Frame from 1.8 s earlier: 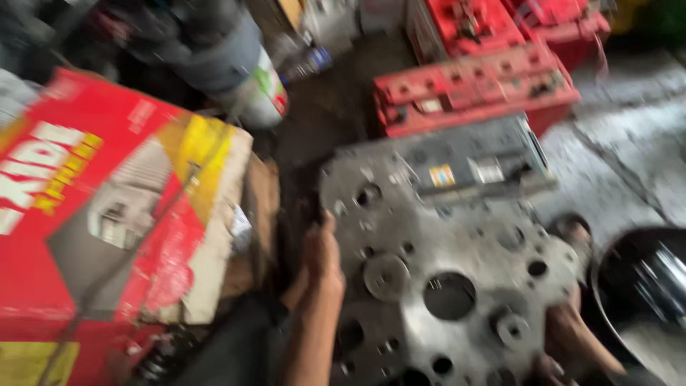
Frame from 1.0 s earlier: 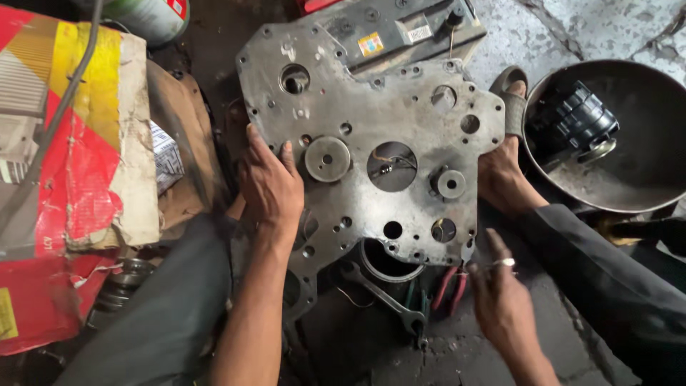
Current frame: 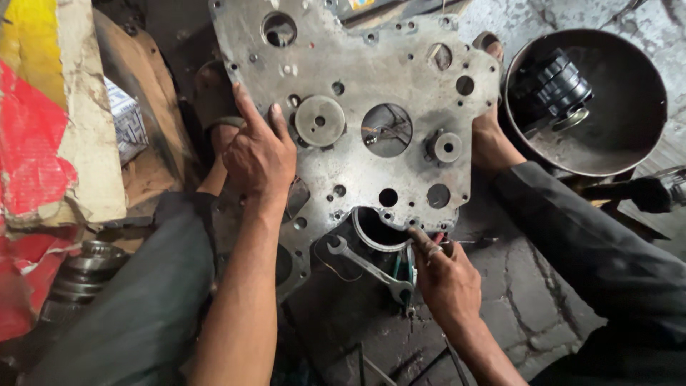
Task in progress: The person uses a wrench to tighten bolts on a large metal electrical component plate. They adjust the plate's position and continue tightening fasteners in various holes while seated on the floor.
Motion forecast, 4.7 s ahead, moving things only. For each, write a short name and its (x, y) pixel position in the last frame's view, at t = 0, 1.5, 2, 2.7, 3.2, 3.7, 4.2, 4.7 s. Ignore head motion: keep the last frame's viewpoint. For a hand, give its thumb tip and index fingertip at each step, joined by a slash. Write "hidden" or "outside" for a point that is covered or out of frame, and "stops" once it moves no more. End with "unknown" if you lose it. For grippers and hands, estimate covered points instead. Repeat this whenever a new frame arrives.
flat steel scraper blade: (420, 244) (418, 239) (422, 235) (428, 245) (418, 247) (418, 229) (402, 217) (404, 224)
right hand: (415, 249)/(412, 228) (416, 250)/(417, 232) (417, 244)/(417, 227) (419, 244)/(421, 226) (409, 251)/(407, 231) (418, 240)/(406, 223) (404, 233)/(393, 214) (401, 234)/(395, 215)

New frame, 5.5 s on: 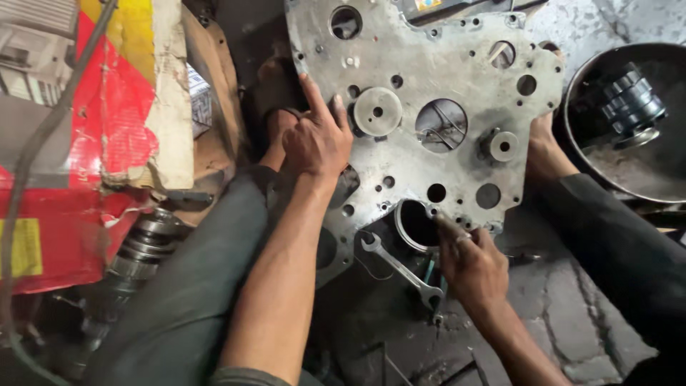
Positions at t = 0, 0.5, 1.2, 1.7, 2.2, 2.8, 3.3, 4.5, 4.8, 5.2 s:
large grey metal plate with holes: (408, 120) (407, 118) (409, 121) (411, 122) (420, 129) (424, 126) (425, 129) (449, 123) stops
flat steel scraper blade: (447, 226) (440, 219) (443, 218) (448, 222) (493, 245) (518, 248) (513, 252) (664, 364) hidden hidden
left hand: (338, 94)/(300, 65) (337, 98)/(299, 71) (338, 100)/(301, 73) (341, 102)/(304, 74) (344, 107)/(308, 80) (347, 105)/(311, 78) (348, 106)/(313, 78) (344, 132)/(333, 113) (456, 356)/(452, 346) (464, 373)/(472, 347)
right hand: (437, 224)/(434, 203) (434, 231)/(431, 210) (434, 227)/(429, 209) (442, 231)/(436, 214) (484, 260)/(482, 239) (510, 255)/(518, 237) (505, 251)/(511, 237) outside/(679, 344) (640, 290)/(613, 265) (375, 199)/(357, 190)

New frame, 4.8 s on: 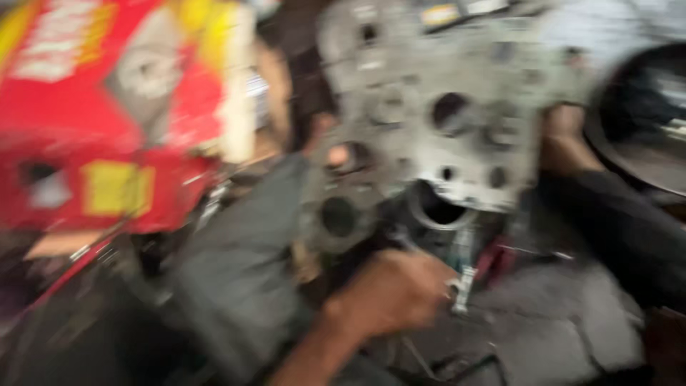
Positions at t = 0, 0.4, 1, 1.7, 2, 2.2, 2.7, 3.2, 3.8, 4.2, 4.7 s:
large grey metal plate with holes: (416, 113) (416, 113) (416, 113) (404, 121) (398, 105) (351, 109) (389, 106) (399, 111) (401, 111) (400, 112) (406, 110)
flat steel scraper blade: hidden hidden hidden hidden hidden hidden (470, 147) (460, 152) (446, 170) (442, 181) (458, 178)
left hand: (433, 295)/(431, 289) (444, 322)/(453, 302) (405, 247)/(410, 250) (424, 158)/(387, 118) (401, 156)/(377, 117) (315, 168)/(295, 137) (338, 165)/(327, 125) (328, 156)/(314, 134) stops
right hand: (596, 254)/(574, 234) (376, 171)/(364, 166) (345, 170)/(340, 168) (337, 173)/(337, 172) (359, 175)/(361, 174) (419, 175)/(422, 175) (442, 162)/(445, 160) (429, 168)/(434, 172) (411, 181)/(417, 180) (410, 182)/(419, 185) (425, 187)/(431, 190)

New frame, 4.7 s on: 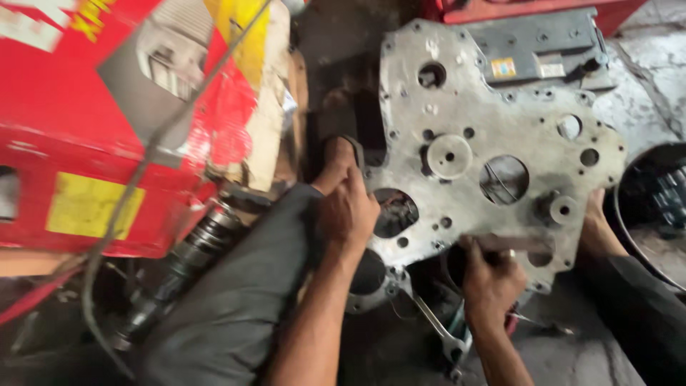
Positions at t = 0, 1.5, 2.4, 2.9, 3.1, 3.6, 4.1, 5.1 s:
large grey metal plate with holes: (474, 170) (470, 186) (458, 171) (456, 172) (458, 170) (456, 171) (459, 172) (464, 161)
flat steel scraper blade: (504, 243) (476, 261) (453, 253) (460, 250) (447, 255) (450, 254) (442, 256) (451, 238)
left hand: (364, 190)/(349, 161) (369, 202)/(355, 174) (357, 188)/(343, 170) (356, 187)/(344, 168) (356, 184)/(345, 160) stops
right hand: (465, 246)/(469, 248) (456, 262)/(471, 272) (435, 253)/(445, 249) (438, 246)/(448, 253) (433, 249)/(440, 243) (436, 250)/(442, 243) (431, 254)/(436, 246) (431, 250)/(435, 243)

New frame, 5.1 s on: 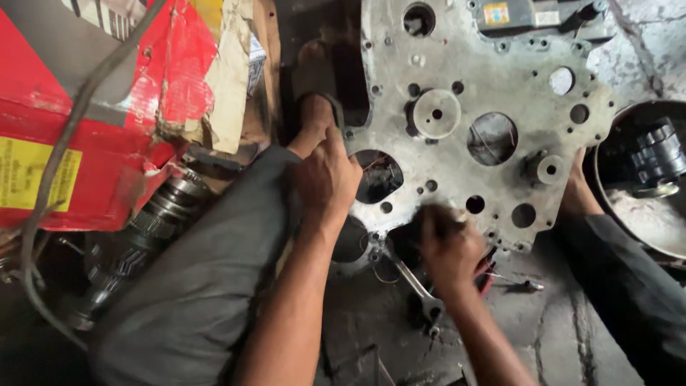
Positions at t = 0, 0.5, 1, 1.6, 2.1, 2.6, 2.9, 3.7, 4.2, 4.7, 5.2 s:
flat steel scraper blade: (444, 213) (420, 236) (391, 278) (396, 277) (397, 274) (390, 245) (387, 255) (395, 252) (397, 251) (393, 233) (394, 239)
left hand: (342, 156)/(328, 133) (344, 155)/(334, 137) (352, 155)/(336, 136) (349, 150)/(340, 138) (350, 149)/(342, 138) (353, 149)/(344, 143) (353, 150)/(344, 140) (356, 152)/(347, 142) (358, 155)/(346, 140) (356, 154)/(347, 143) (359, 151)/(345, 122)
right hand: (423, 227)/(427, 219) (407, 232)/(408, 223) (382, 264)/(379, 244) (385, 267)/(379, 240) (395, 264)/(377, 243) (395, 245)/(387, 232) (388, 249)/(381, 242) (392, 249)/(379, 240) (387, 249)/(383, 242) (388, 241)/(381, 232) (391, 240)/(384, 233)

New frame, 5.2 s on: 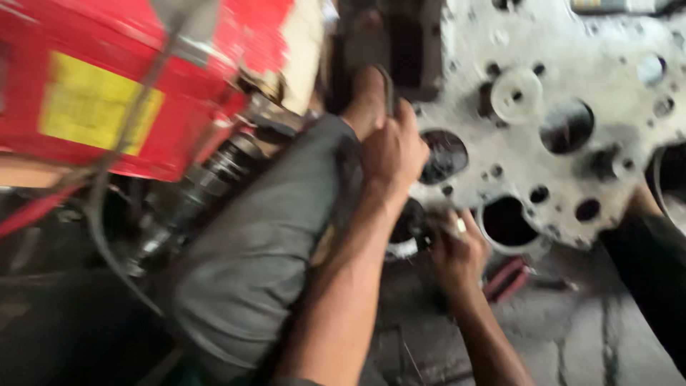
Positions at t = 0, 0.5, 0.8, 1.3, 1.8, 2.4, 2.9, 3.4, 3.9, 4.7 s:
large grey metal plate with holes: (539, 115) (540, 124) (541, 115) (570, 144) stops
flat steel scraper blade: (442, 225) (447, 245) (437, 243) (481, 204) (399, 175) (437, 184) (440, 187) (437, 188) (439, 191) (447, 193)
silver open-ended wrench: hidden hidden hidden (459, 284) (439, 268) (464, 289) (542, 232) (524, 205) (522, 211) (519, 213)
left hand: (410, 131)/(401, 98) (412, 133)/(399, 113) (405, 125)/(397, 103) (466, 233)/(463, 203) (411, 195)/(391, 164) (438, 214)/(432, 190) (440, 217)/(436, 196) (437, 215)/(435, 182) stops
right hand: (438, 226)/(432, 217) (433, 223)/(426, 219) (430, 229)/(431, 221) (444, 245)/(446, 245) (452, 292)/(464, 282) (471, 313)/(476, 278) (550, 288)/(544, 223) (526, 225)/(504, 177) (529, 235)/(508, 188) (521, 244)/(504, 203)

